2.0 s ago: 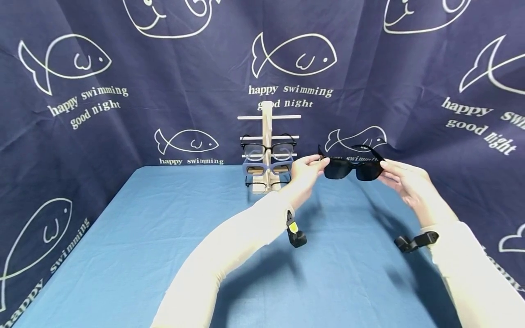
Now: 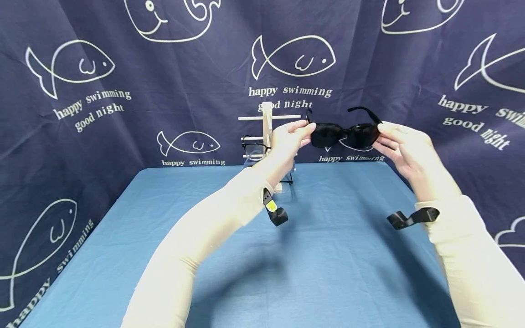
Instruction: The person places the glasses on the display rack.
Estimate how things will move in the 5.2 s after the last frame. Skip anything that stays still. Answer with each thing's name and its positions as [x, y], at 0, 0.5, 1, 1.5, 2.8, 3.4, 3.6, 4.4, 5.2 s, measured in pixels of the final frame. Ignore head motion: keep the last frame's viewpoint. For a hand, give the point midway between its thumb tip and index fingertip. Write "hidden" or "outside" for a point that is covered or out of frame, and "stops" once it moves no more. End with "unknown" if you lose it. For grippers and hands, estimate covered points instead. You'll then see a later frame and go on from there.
black sunglasses: [345, 134] [336, 125] [321, 119] [305, 114] [272, 121] [269, 126] stops
left hand: [317, 123] [307, 112] [292, 106] [277, 101] [247, 112] [246, 119] stops
right hand: [385, 126] [376, 118] [359, 112] [344, 108] [307, 113] [303, 117] stops

